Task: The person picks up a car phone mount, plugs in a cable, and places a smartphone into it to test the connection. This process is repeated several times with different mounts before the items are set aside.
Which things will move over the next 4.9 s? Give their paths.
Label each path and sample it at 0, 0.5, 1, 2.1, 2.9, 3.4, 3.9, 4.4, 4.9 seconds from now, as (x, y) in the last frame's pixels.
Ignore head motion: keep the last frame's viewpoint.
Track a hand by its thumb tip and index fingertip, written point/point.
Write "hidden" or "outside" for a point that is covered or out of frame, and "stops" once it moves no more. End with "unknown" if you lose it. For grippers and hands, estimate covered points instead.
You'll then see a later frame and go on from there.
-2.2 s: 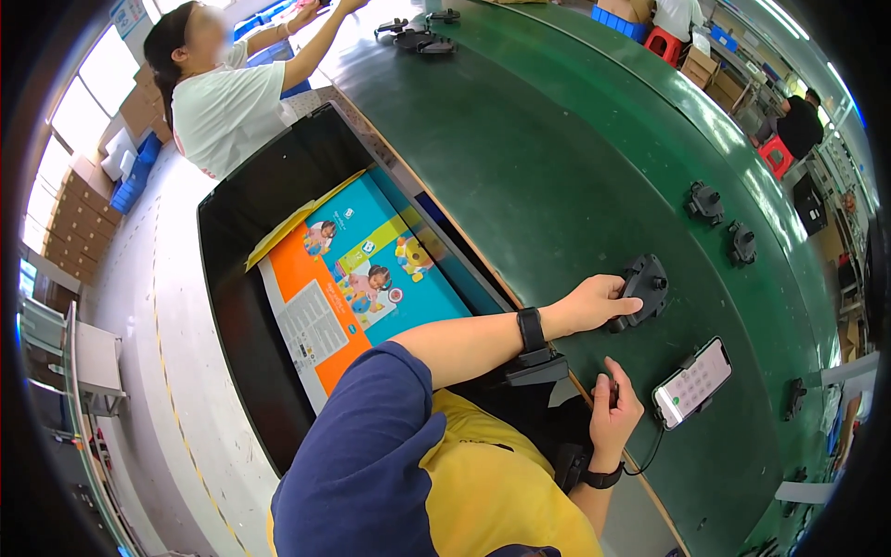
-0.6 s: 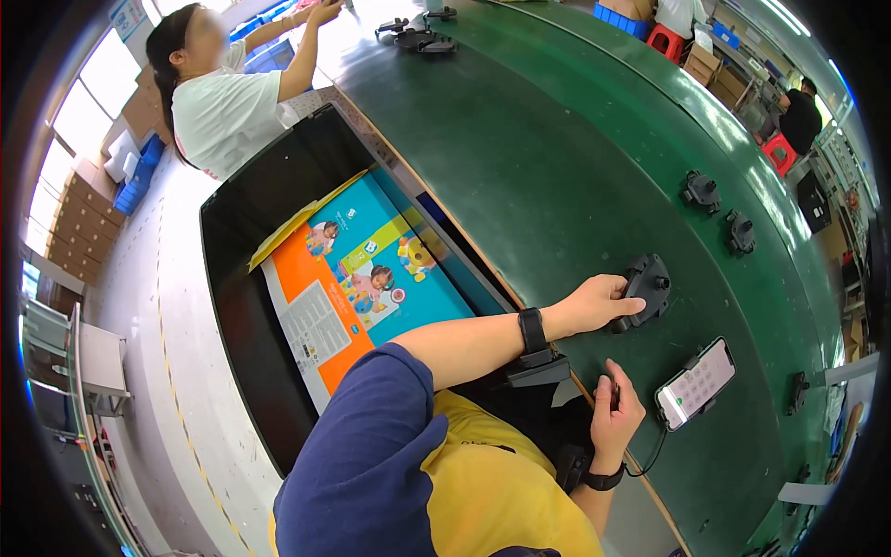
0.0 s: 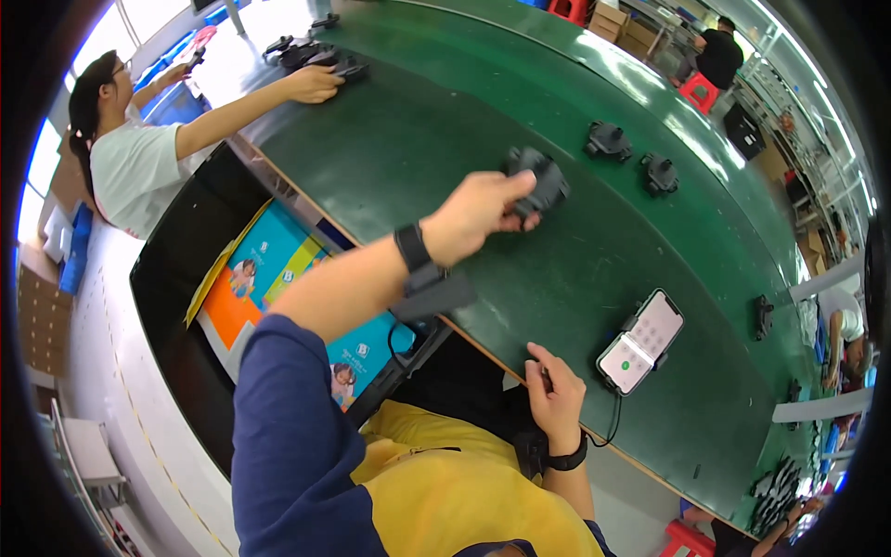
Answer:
black car phone mount: (537, 182) (540, 89) (532, 87) stops
black car phone mount: (608, 141) (608, 141) (628, 141) (629, 323) (619, 328) (612, 321) (588, 317) (571, 323) (571, 323)
smartphone: (640, 343) (640, 343) (640, 343) (640, 343) (640, 343) (640, 343) (640, 343) (673, 335) (628, 251)
black charging cable: (546, 379) (548, 382) (551, 386) (585, 363) (568, 361) (563, 352) (554, 378) stops
left hand: (530, 177)/(534, 193) (531, 93)/(518, 104) (602, 138)/(595, 115) (600, 305)/(606, 312) (594, 329)/(595, 313) (591, 325)/(590, 313) (559, 336)/(542, 326) (578, 440)/(624, 431) (584, 438)/(628, 428)
right hand: (532, 364)/(533, 347) (533, 370)/(536, 351) (540, 373)/(541, 353) (588, 368)/(577, 356) (576, 360)/(568, 357) (569, 355)/(562, 355) (691, 391)/(687, 379) (715, 316)/(710, 308) (674, 231)/(664, 226)

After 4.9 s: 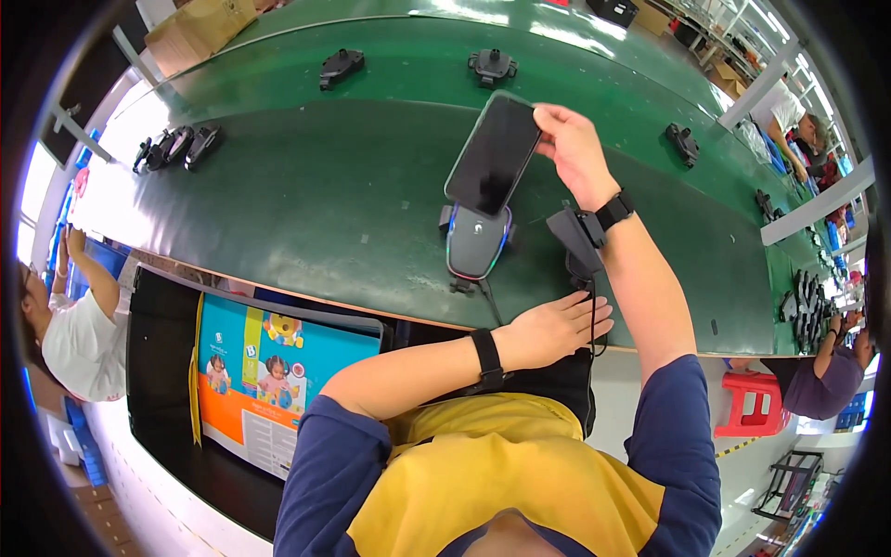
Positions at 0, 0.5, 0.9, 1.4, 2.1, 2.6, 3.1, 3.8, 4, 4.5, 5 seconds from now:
black car phone mount: (581, 253) (581, 253) (581, 253) (581, 253) (581, 253) (601, 251) (580, 251) (576, 249) (565, 238) (489, 166) (576, 241)
smartphone: (494, 153) (477, 238) (502, 242) stops
black charging cable: (598, 315) (598, 315) (598, 315) (598, 315) (605, 299) (598, 319) (579, 309) (574, 311) (570, 301) (599, 338) (553, 336)
left hand: (572, 352)/(608, 320) (577, 355)/(605, 327) (583, 369)/(601, 350) (563, 326)/(596, 316) (587, 307)/(573, 306) (589, 282)/(585, 275) (588, 279)/(582, 267) (581, 265)/(583, 257) (572, 249)/(575, 242) (492, 178)/(504, 168) (573, 255)/(576, 244)
right hand: (537, 110)/(526, 112) (538, 184)/(531, 181) (612, 276)/(611, 272) (481, 326)/(496, 318) (597, 292)/(607, 286) (606, 302)/(601, 302) (578, 309)/(574, 321) (578, 308)/(572, 316) (574, 298)/(566, 305) (590, 330)/(587, 323) (565, 334)/(554, 328)

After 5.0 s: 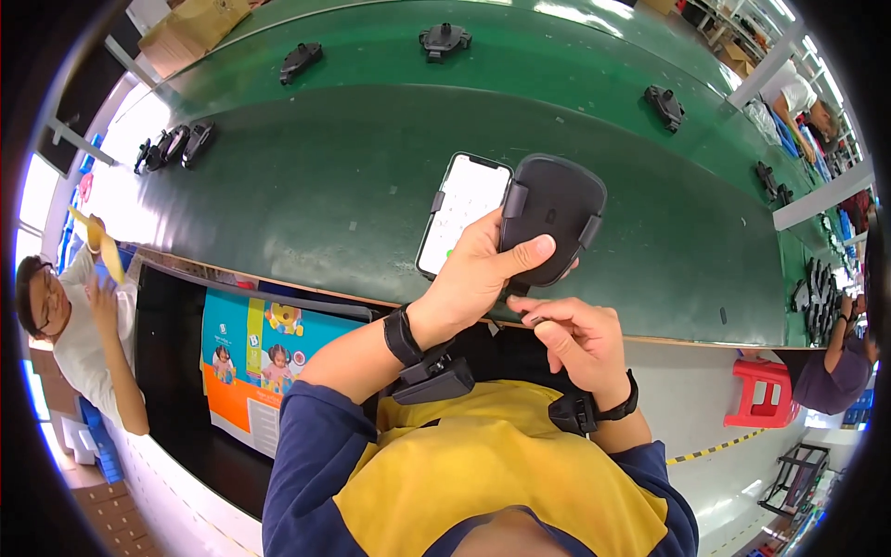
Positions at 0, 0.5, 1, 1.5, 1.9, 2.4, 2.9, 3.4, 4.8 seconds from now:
black car phone mount: (457, 230) (457, 230) (457, 230) (457, 230) (457, 230) (457, 230) (457, 230) (457, 230) (505, 241)
black car phone mount: (444, 40) (444, 40) (444, 40) (450, 34) outside (602, 249) (595, 261) (591, 254) (604, 257)
black car phone mount: (550, 219) (369, 61) (378, 43) (367, 53) stops
smartphone: (464, 212) (464, 212) (464, 212) (464, 212) (464, 212) (464, 212) (464, 212) (464, 212) (512, 216)
black charging cable: (539, 322) (644, 281) (646, 296) (648, 296) (655, 296) (598, 305) (589, 322) (598, 316) hidden
left hand: (555, 234)/(563, 223) (363, 74)/(361, 73) (361, 56)/(352, 51) (455, 61)/(435, 54) (411, 12)/(415, 21) (571, 244)/(587, 237) (576, 270)/(595, 259) (593, 284)/(595, 259) (501, 299)/(455, 201)
right hand: (551, 320)/(540, 314) (648, 285)/(646, 279) (648, 298)/(646, 294) (651, 298)/(650, 293) (651, 297)/(653, 287) (601, 314)/(593, 302) (595, 330)/(584, 314) (604, 321)/(593, 316) (543, 156)/(534, 164)

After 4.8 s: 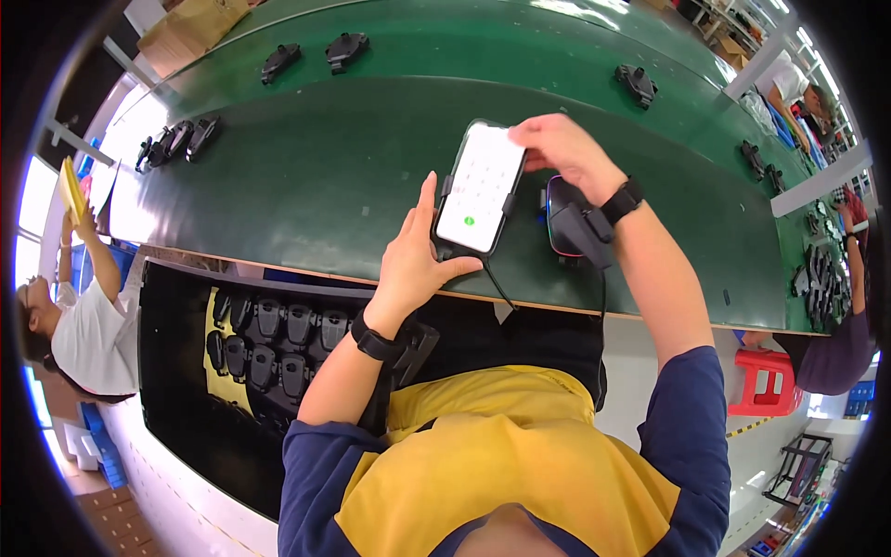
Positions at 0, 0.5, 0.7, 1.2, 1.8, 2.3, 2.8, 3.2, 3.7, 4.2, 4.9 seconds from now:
black car phone mount: (473, 209) (476, 207) (479, 207) (493, 197) (514, 218) (487, 197) (482, 197) (478, 200) (455, 169) (452, 50) (434, 49)
smartphone: (480, 187) (587, 169) (572, 201) (578, 210) stops
black charging cable: (497, 285) (497, 285) (497, 285) (497, 285) (526, 289) (528, 312) (525, 307) (517, 321) (605, 316) (665, 311) (658, 323)
left hand: (472, 264)/(425, 174) (463, 238)/(431, 231) (479, 236)/(441, 224) (483, 219)/(473, 206) (530, 250)/(529, 225) (498, 226)/(498, 203) (502, 227)/(498, 203) (495, 224)/(496, 206) (469, 182)/(471, 175) (459, 52)/(457, 50) (567, 57)/(550, 43)
right hand: (509, 132)/(503, 140) (624, 126)/(612, 135) (603, 147)/(592, 158) (546, 283)/(546, 268) (532, 286)/(525, 290) (501, 312)/(503, 266) (502, 317)/(498, 270) (500, 326)/(491, 281) (645, 297)/(612, 289) (687, 299)/(670, 281) (671, 304)/(665, 290)

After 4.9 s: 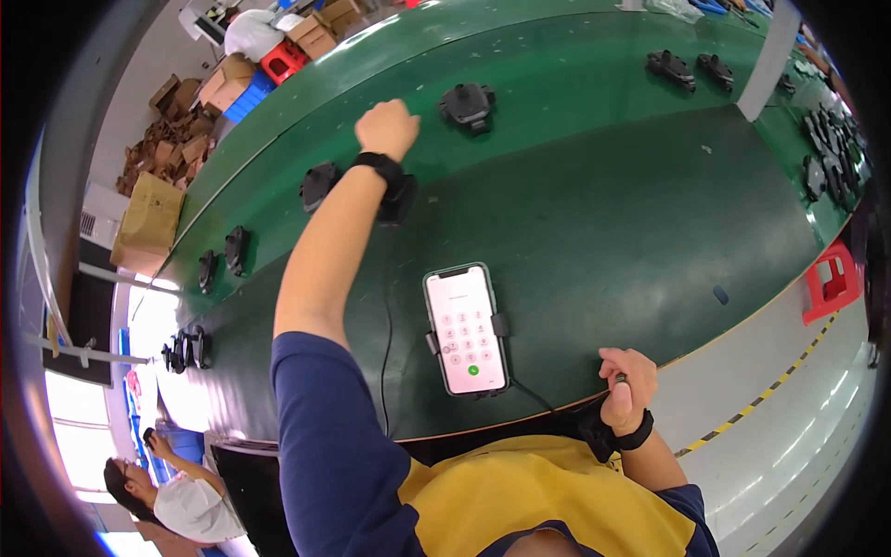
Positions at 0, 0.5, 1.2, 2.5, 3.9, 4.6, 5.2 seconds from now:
black car phone mount: (468, 106) (432, 91) (309, 349) (398, 405) (369, 393) stops
smartphone: (465, 329) (465, 329) (465, 329) (465, 329) (485, 311) (392, 309) (397, 354)
black charging cable: (621, 380) (594, 362) (584, 337) (455, 414) (435, 412) stops
left hand: (416, 120)/(394, 117) (437, 108)/(422, 107) (327, 313)/(353, 285) (421, 408)/(420, 371) (541, 414)/(559, 389) (542, 412)/(561, 390) (534, 418)/(549, 398)
right hand: (617, 372)/(606, 356) (602, 363)/(595, 356) (589, 348)/(571, 349) (452, 424)/(451, 423) (476, 235)/(481, 251) (392, 222)/(396, 238) (455, 280)/(460, 263)

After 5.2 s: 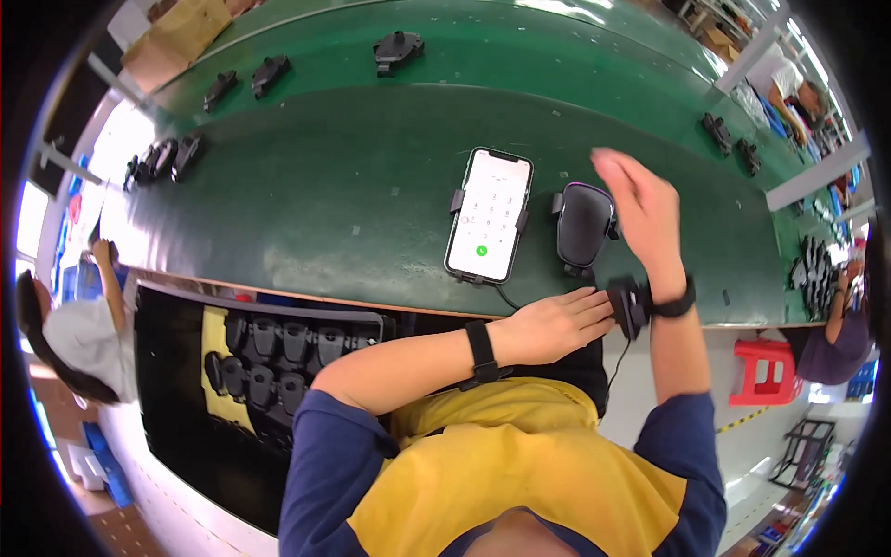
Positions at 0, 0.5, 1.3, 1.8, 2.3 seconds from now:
black car phone mount: (583, 226) (583, 226) (607, 261) (588, 259) (551, 253)
black charging cable: (593, 281) (610, 276) (603, 318) stops
left hand: (587, 334)/(609, 317) (598, 306)/(579, 305) (601, 297)/(602, 275) (591, 285)/(593, 264) (579, 292)/(572, 251)
right hand: (606, 168)/(602, 162) (606, 267)/(611, 258) (595, 321)/(597, 326) (592, 321)/(593, 328) (577, 325)/(580, 327)

